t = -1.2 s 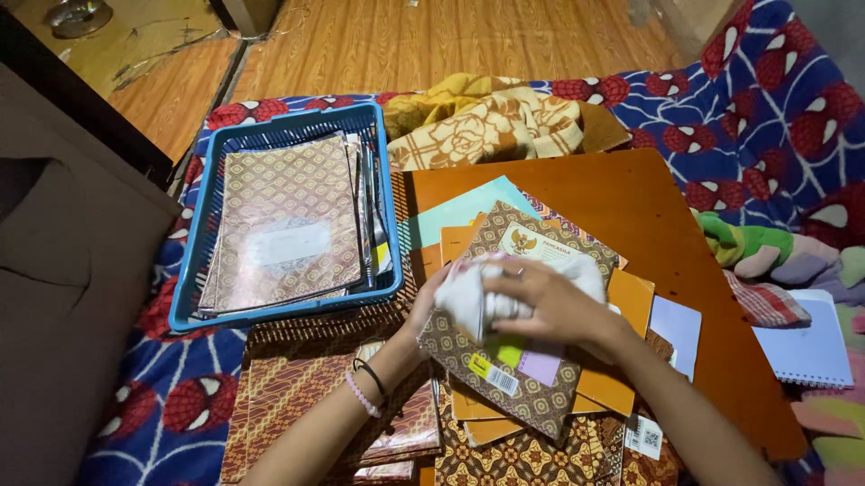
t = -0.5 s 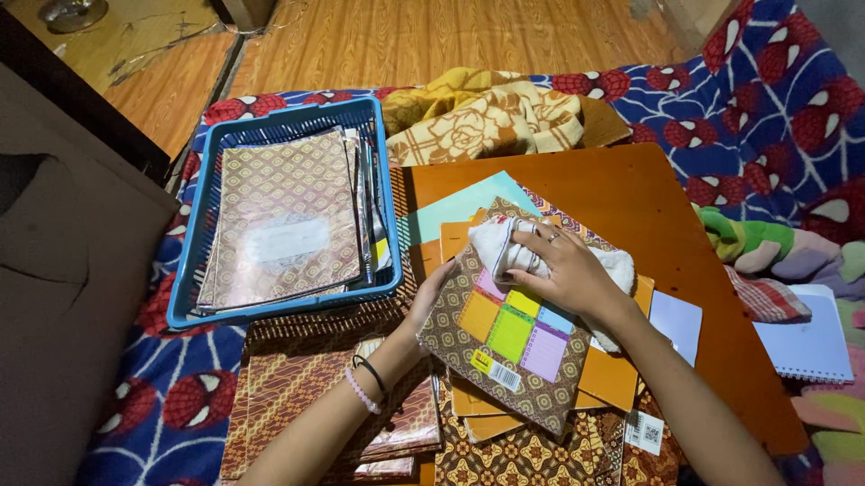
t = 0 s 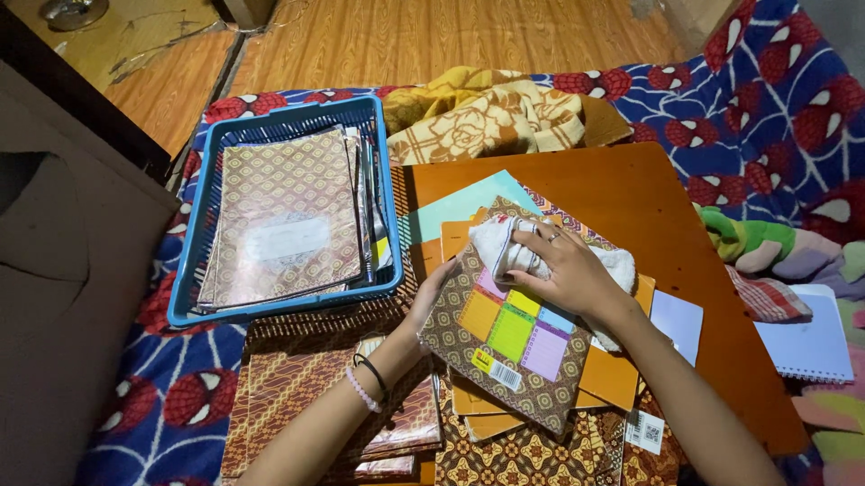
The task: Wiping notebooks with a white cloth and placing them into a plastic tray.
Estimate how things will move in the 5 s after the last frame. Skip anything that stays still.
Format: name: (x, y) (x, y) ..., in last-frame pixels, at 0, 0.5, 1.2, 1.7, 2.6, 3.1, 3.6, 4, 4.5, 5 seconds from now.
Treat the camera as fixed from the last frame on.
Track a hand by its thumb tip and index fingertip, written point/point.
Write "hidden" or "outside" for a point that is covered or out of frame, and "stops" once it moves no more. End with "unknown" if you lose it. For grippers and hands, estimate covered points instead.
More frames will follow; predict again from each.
white cloth: (543, 259) (545, 259) (540, 259) (487, 331) (565, 250) (566, 249) (470, 360) (557, 253) stops
left hand: (454, 265)/(472, 266) (456, 267)/(474, 266) (458, 268)/(478, 258) (446, 258)/(475, 267) (458, 263)/(482, 248) (456, 262)/(477, 255) (448, 265)/(466, 262) (460, 258)/(483, 271) stops
right hand: (513, 275)/(512, 238) (513, 276)/(511, 238) (507, 285)/(505, 248) (481, 369)/(460, 337) (532, 252)/(538, 216) (535, 254)/(540, 217) (502, 385)/(464, 380) (544, 269)/(533, 224) (549, 264)/(535, 221) (548, 263)/(537, 222)

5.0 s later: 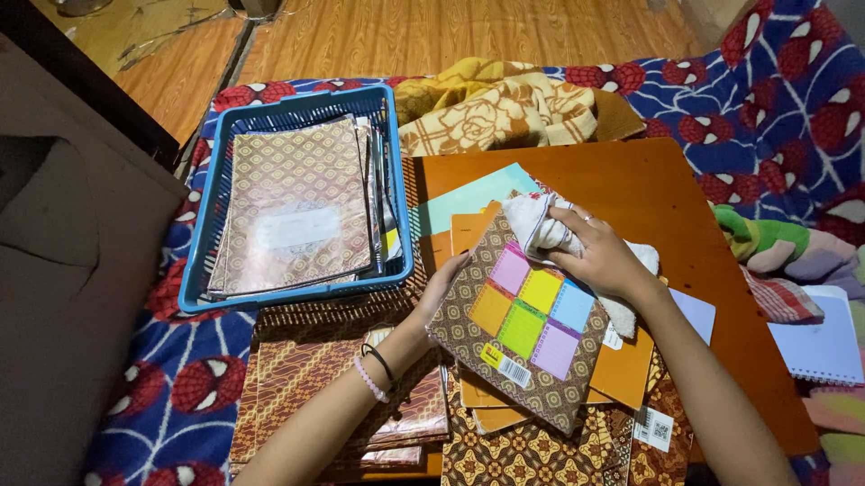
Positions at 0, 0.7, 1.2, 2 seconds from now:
white cloth: (570, 247) (563, 246) (475, 332) (575, 232)
left hand: (472, 253)/(490, 260) (468, 258)/(484, 257) (448, 252)/(470, 285) (462, 252)/(487, 249)
right hand: (559, 257)/(549, 215) (551, 265)/(541, 221) (479, 359)/(458, 339) (551, 247)/(553, 204)

